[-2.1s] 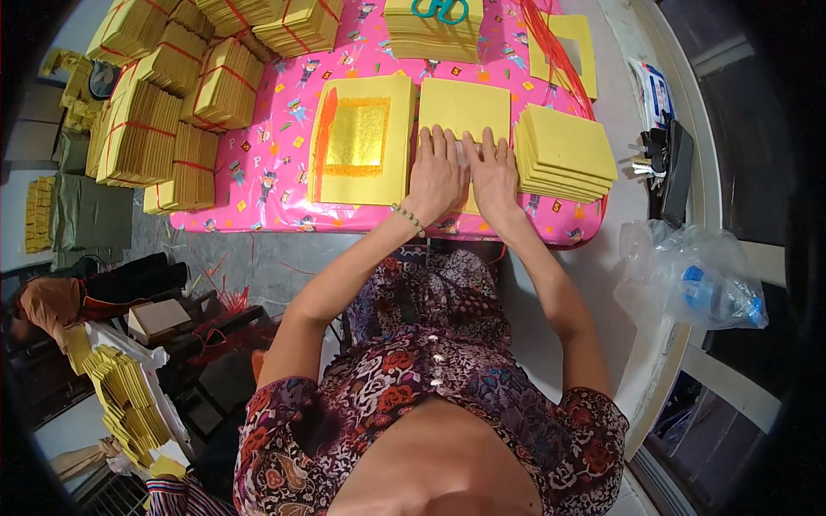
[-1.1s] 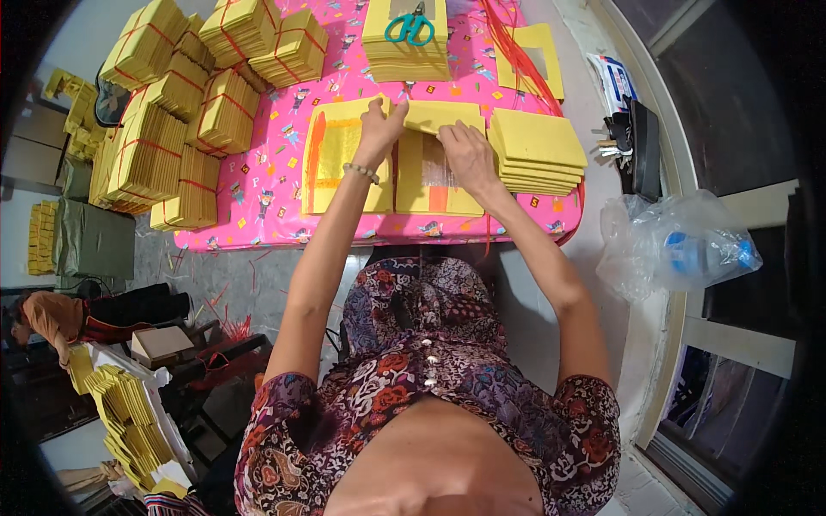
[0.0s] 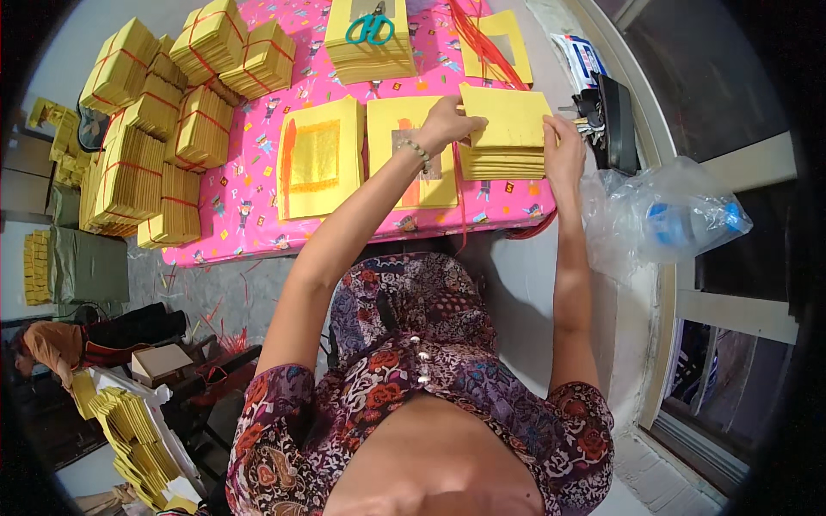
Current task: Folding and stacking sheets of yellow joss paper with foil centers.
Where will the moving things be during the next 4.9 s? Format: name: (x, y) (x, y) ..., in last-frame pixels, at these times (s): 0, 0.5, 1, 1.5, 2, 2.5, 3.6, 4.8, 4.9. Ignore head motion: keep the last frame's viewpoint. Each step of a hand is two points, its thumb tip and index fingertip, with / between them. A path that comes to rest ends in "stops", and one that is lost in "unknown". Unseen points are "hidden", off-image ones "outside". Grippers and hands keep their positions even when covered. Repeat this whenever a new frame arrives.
yellow joss paper with silver foil: (506, 117) (501, 128) (501, 128) (496, 133) (503, 120) stops
left hand: (488, 119)/(479, 109) (484, 132)/(476, 122) (483, 134)/(477, 122) (441, 129)/(431, 113) (372, 173)/(372, 153) (319, 209)/(310, 182) (347, 208)/(344, 176) (399, 204)/(393, 193) (396, 205)/(398, 191)
right hand: (548, 125)/(547, 116) (544, 135)/(544, 129) (519, 144)/(520, 128) (522, 143)/(520, 128) (533, 119)/(532, 111) (373, 201)/(369, 178) (434, 207)/(431, 175) (435, 193)/(436, 185) (435, 192)/(436, 185)

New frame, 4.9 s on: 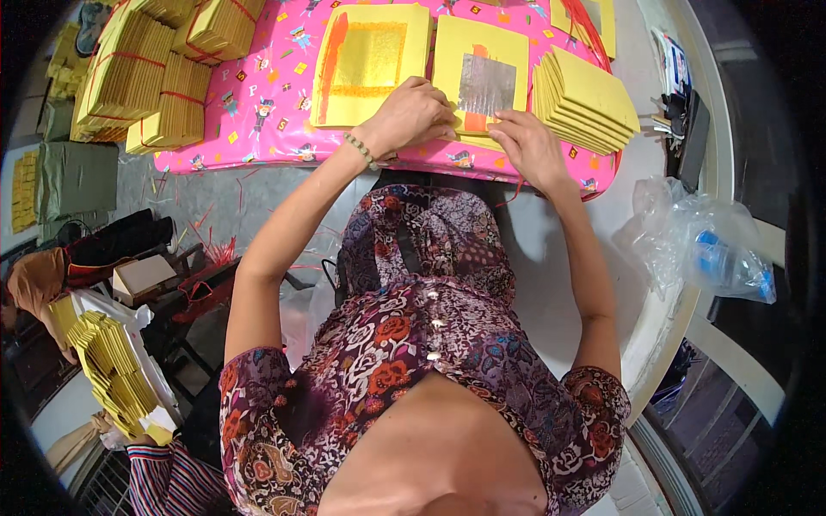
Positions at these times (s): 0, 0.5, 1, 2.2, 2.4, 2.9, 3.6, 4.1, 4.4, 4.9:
yellow joss paper with silver foil: (481, 84) (482, 82) (483, 81) (486, 64) (478, 48) (481, 45) (480, 46) (477, 41) (482, 46) (484, 48)
left hand: (448, 136)/(453, 122) (451, 134)/(449, 122) (460, 138)/(456, 116) (466, 102)/(484, 77) (479, 106)/(496, 73) (500, 108)/(499, 57) (503, 107)/(495, 59) (496, 111)/(489, 64) (491, 107)/(491, 63) (472, 103)/(470, 64)
right hand: (496, 134)/(496, 126) (495, 133)/(496, 126) (492, 136)/(497, 125) (508, 100)/(507, 93) (507, 49)/(509, 45) (491, 32)/(497, 28) (487, 33)/(479, 27) (489, 66)/(490, 55) (494, 101)/(498, 80) (482, 105)/(496, 76)

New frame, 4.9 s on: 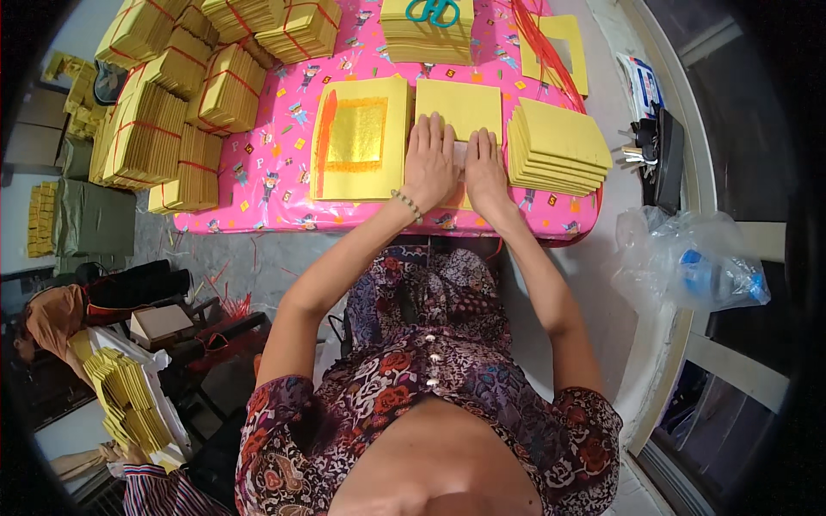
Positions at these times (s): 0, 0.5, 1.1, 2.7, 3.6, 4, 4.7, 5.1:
yellow joss paper with silver foil: (460, 110) (457, 112) (459, 109) (549, 127) (556, 139) (560, 138) (548, 143) (549, 129)
left hand: (456, 163)/(450, 126) (456, 166)/(445, 130) (458, 149)/(450, 132) (522, 92)/(513, 103) (540, 112)/(526, 107) (541, 112)/(526, 105) (535, 115)/(523, 102) (438, 115)/(439, 105)
right hand: (466, 163)/(476, 134) (465, 164)/(472, 136) (474, 159)/(468, 137) (596, 145)/(588, 139) (586, 157)/(585, 161) (592, 157)/(607, 163) (538, 148)/(554, 121) (562, 132)/(566, 119)

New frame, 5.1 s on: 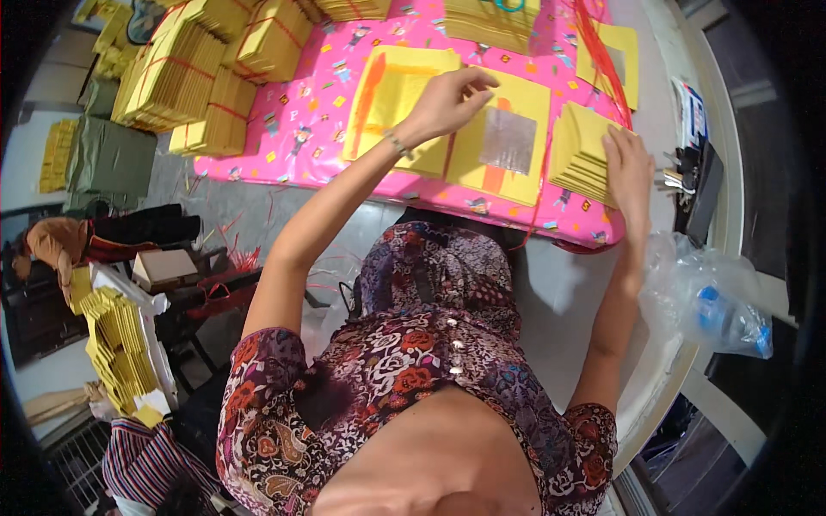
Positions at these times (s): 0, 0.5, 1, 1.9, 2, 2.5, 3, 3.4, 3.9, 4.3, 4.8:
yellow joss paper with silver foil: (595, 135) (614, 138) stops
stack of gold-foil joss paper: (396, 107) (404, 109) (405, 111) (399, 113) (399, 113) (403, 115) (404, 130) stops
left hand: (491, 98)/(492, 88) (379, 160)/(362, 111) (399, 177)/(361, 109) (394, 182)/(353, 121) (393, 180)/(353, 123) (393, 177)/(355, 122) (385, 180)/(382, 141) (381, 170)/(386, 154) (381, 155)/(382, 149) (383, 145)/(377, 148) (379, 128)/(376, 100)
right hand: (607, 142)/(611, 129) (439, 166)/(437, 132) (429, 175)/(440, 113) (431, 166)/(435, 117) (427, 122)/(436, 81) (414, 55)/(412, 48) (426, 126)/(427, 109) (430, 168)/(431, 152) (432, 152)/(437, 148) (427, 153)/(437, 144) (439, 115)/(451, 115)

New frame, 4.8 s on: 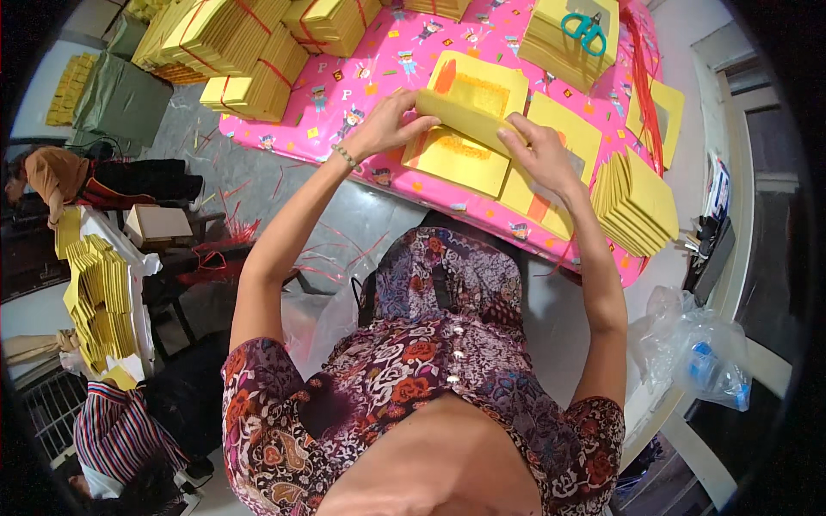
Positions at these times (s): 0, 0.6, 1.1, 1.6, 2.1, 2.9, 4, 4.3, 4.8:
yellow joss paper with gold foil: (470, 111) (481, 84) (479, 90) (478, 88) (477, 88) (483, 82) (478, 82) (472, 80) (351, 95)
left hand: (437, 131)/(438, 102) (478, 141)/(485, 97) unknown
right hand: (501, 134)/(510, 136) (506, 75)/(511, 70) (496, 66)/(504, 63) (482, 69)/(485, 67) (484, 73)/(489, 65) (476, 156)/(488, 105) (483, 115)/(485, 99) (478, 105)/(480, 91) (479, 182)/(482, 155)

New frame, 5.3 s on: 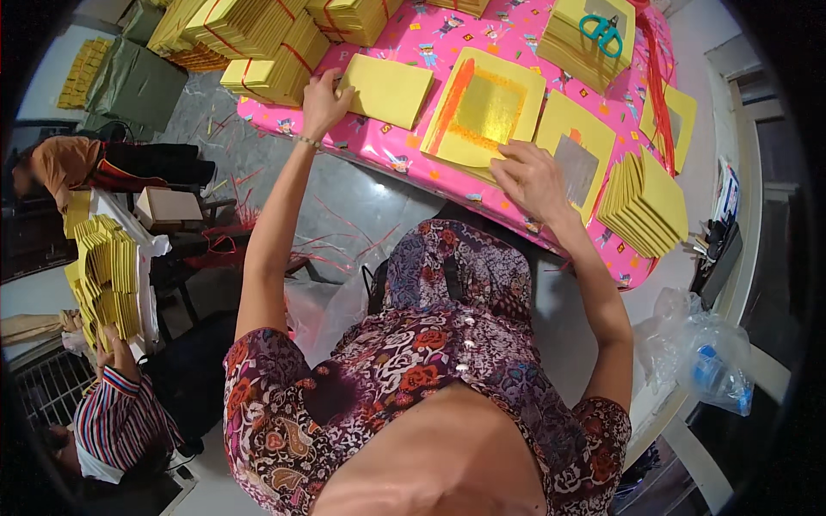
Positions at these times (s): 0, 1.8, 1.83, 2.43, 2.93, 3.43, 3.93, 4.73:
yellow joss paper with gold foil: (487, 111) (490, 105) (492, 105) (500, 77) (499, 75) (499, 73) (505, 70) (509, 72)
left hand: (352, 88)/(337, 68) (440, 136)/(438, 123) (442, 137)/(441, 119) (482, 130)/(493, 89) (499, 135)/(500, 90) (498, 136)/(499, 92) (496, 137)/(497, 96) (487, 136)/(495, 95)
right hand: (496, 174)/(499, 162) (498, 162)/(503, 155) (499, 161)/(504, 153) (524, 77)/(529, 74) (511, 69)/(520, 64) (497, 70)/(502, 61) (503, 112)/(512, 87) (494, 147)/(499, 108)

